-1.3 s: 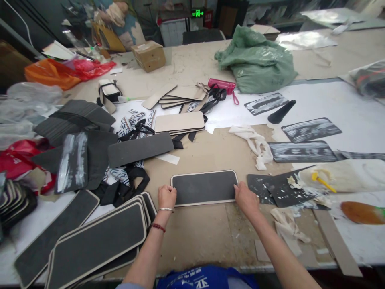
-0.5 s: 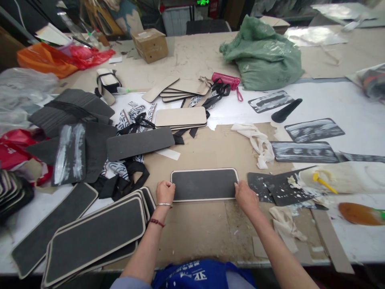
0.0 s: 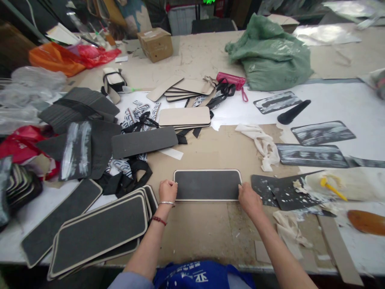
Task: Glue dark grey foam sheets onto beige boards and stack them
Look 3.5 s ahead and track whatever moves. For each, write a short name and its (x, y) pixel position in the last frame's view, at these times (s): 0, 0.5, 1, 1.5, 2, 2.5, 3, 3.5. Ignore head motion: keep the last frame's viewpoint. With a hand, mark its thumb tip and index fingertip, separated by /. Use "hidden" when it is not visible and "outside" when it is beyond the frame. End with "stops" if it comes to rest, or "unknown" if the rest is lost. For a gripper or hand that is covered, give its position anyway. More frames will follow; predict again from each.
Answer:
left hand: (176, 184)/(177, 188) (174, 182)/(174, 185) (196, 189)/(196, 178) (191, 179)/(189, 169) (179, 175)/(178, 175) (178, 174)/(179, 174) (179, 173)/(180, 174) (178, 172)/(176, 169)

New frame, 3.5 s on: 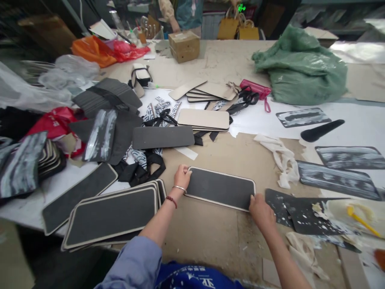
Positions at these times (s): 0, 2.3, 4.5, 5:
dark grey foam sheet: (219, 189) (219, 193) (110, 207) (110, 207)
beige board: (219, 190) (219, 194) (110, 209) (110, 209)
beige board: (203, 119) (203, 119) (201, 203) (212, 196)
left hand: (189, 172)/(188, 168) (183, 185)/(188, 184) unknown
right hand: (251, 197)/(253, 201) (240, 184)/(243, 180) (229, 188)/(223, 187) (308, 185)/(308, 182)

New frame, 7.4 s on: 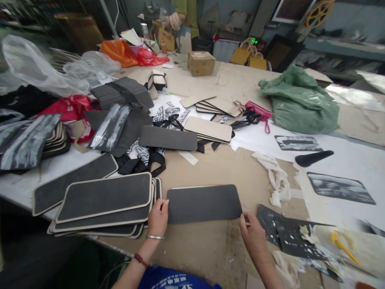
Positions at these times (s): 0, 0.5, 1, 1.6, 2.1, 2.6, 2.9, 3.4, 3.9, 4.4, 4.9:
right hand: (241, 216)/(240, 220) (238, 213)/(239, 218) (238, 212)/(240, 217) (240, 213)/(238, 216) (239, 213)/(237, 217) (239, 212)/(237, 215) (240, 212)/(239, 212) (232, 198)/(232, 195) (241, 207)/(238, 207) (236, 205)/(237, 209) (236, 207)/(236, 213)

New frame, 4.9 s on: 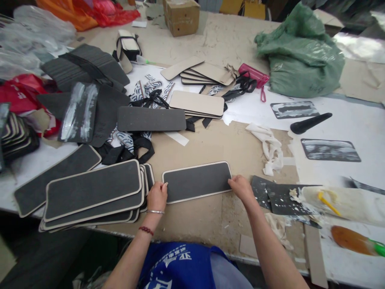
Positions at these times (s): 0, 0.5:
left hand: (165, 184)/(165, 188) (185, 196)/(183, 188)

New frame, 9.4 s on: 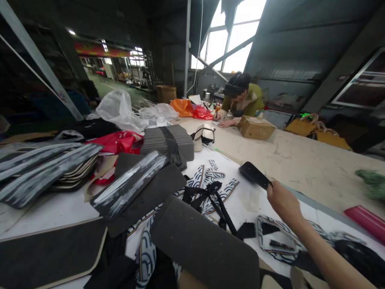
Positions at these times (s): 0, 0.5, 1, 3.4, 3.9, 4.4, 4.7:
beige board: (256, 176) outside hidden hidden hidden hidden hidden

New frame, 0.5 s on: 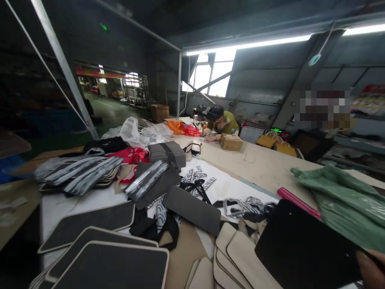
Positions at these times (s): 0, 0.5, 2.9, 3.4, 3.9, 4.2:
beige board: (232, 216) outside outside outside outside outside
left hand: (214, 265)/(212, 244) outside outside outside outside outside

